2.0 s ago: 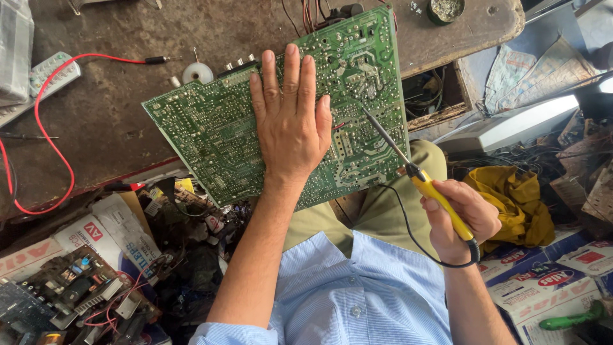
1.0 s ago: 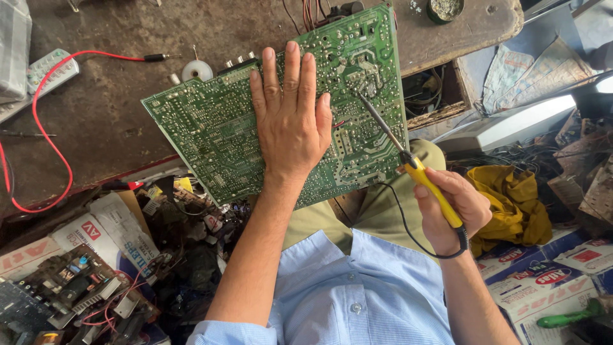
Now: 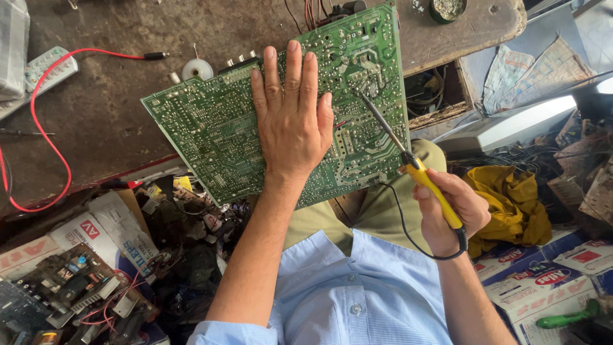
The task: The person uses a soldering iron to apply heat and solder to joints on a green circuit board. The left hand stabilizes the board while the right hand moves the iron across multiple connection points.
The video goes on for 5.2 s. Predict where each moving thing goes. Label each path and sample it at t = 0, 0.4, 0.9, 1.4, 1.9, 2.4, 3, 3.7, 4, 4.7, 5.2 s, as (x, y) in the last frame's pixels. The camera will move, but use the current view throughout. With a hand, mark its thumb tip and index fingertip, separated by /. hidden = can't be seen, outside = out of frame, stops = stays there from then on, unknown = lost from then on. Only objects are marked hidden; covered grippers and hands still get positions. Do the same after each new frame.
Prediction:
yellow-handled soldering iron: (413, 166) (412, 167) (408, 167) (401, 169) (440, 155) (427, 157) (420, 158) (417, 157) (417, 158) (424, 158) (417, 157)
right hand: (423, 183)/(429, 172) (422, 183)/(427, 172) (418, 183)/(424, 172) (409, 184)/(416, 174) (448, 176)/(458, 163) (438, 172)/(445, 162) (428, 173)/(438, 164) (423, 177)/(433, 164) (423, 176)/(432, 165) (435, 176)/(442, 169) (425, 177)/(434, 163)

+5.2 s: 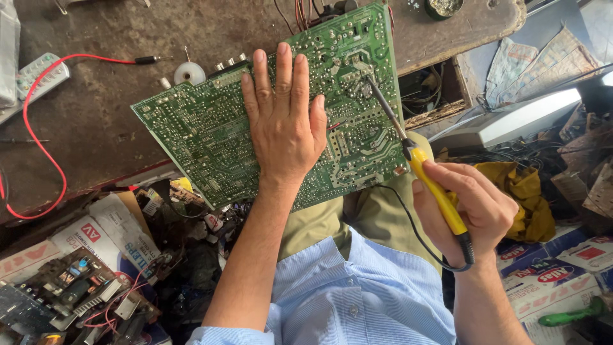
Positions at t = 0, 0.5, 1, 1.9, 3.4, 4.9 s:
yellow-handled soldering iron: (415, 157) (414, 152) (438, 179) (421, 155) (418, 153) (408, 153)
left hand: (321, 95)/(300, 54) (320, 92)/(300, 50) (321, 96)/(301, 54) (311, 107)/(290, 68) unknown
right hand: (423, 177)/(432, 163) (421, 175)/(429, 157) (448, 197)/(461, 183) (435, 172)/(442, 155) (425, 175)/(434, 159) (413, 178)/(421, 160)

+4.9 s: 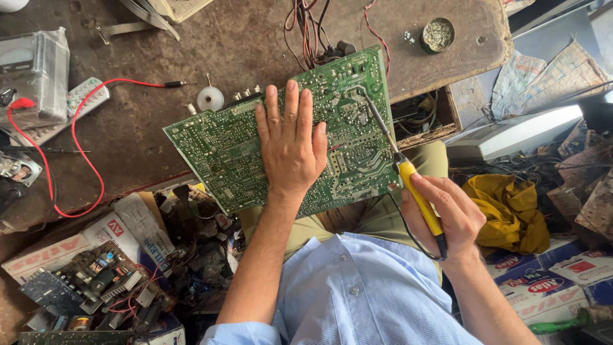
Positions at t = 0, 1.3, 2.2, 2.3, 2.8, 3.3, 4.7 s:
yellow-handled soldering iron: (405, 168) (403, 169) (419, 162) (419, 162) (419, 162) (420, 162) (479, 84)
right hand: (409, 190)/(416, 175) (405, 190)/(412, 176) (424, 180)/(431, 168) (425, 180)/(431, 168) (421, 183)/(429, 167) (423, 183)/(432, 169) (489, 97)/(493, 88)

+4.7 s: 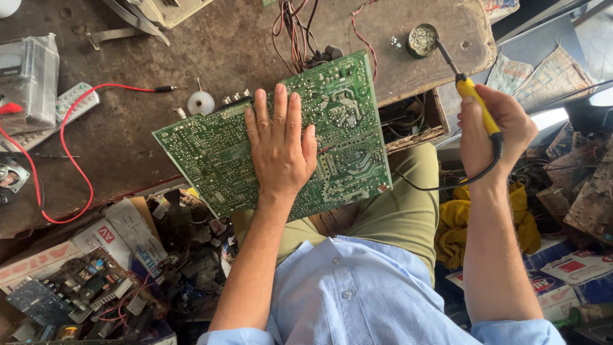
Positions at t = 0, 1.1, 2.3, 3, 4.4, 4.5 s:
yellow-handled soldering iron: (466, 87) (401, 163) (392, 167) (392, 164) (405, 151) (409, 149)
left hand: (312, 127)/(294, 92) (317, 127)/(300, 94) (322, 125)/(306, 92) (322, 126)/(306, 92) (327, 129)/(310, 95) (326, 129)/(310, 95)
right hand: (475, 100)/(478, 92) (412, 174)/(414, 170) (404, 179)/(407, 175) (404, 174)/(409, 171) (419, 173)/(419, 156) (422, 171)/(424, 152)

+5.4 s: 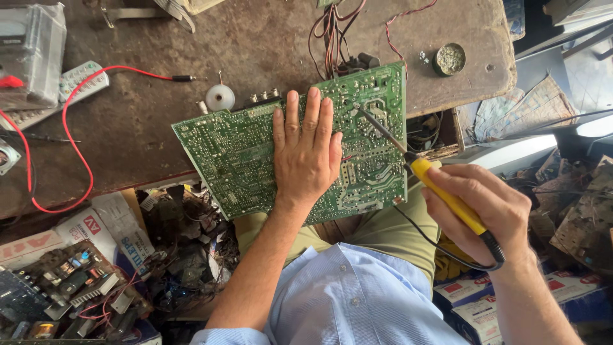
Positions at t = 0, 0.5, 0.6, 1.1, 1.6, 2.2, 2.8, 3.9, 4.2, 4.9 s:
yellow-handled soldering iron: (420, 167) (424, 167) (428, 167) (421, 168) (464, 167) (431, 164) (414, 164) (448, 158) (449, 160) (444, 165)
right hand: (430, 189)/(435, 170) (435, 184)/(441, 168) (437, 178)/(443, 164) (428, 181)/(435, 168) (484, 203)/(487, 182) (426, 194)/(442, 172) (421, 183)/(429, 165) (466, 177)/(468, 158) (466, 179)/(467, 159) (461, 185)/(459, 166)

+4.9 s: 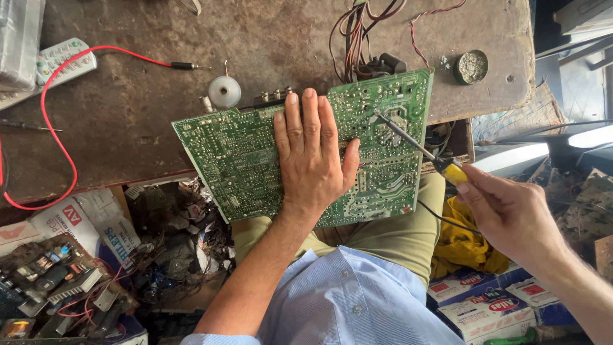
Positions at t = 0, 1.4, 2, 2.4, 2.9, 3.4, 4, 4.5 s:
yellow-handled soldering iron: (448, 170) (440, 171) (436, 174) (431, 180) (429, 179) (424, 181) (422, 181) (418, 183)
right hand: (465, 191)/(463, 172) (456, 193)/(454, 175) (450, 195)/(442, 178) (447, 194)/(440, 181) (445, 197)/(438, 183) (435, 199)/(427, 186) (434, 199)/(426, 183) (430, 198)/(422, 183)

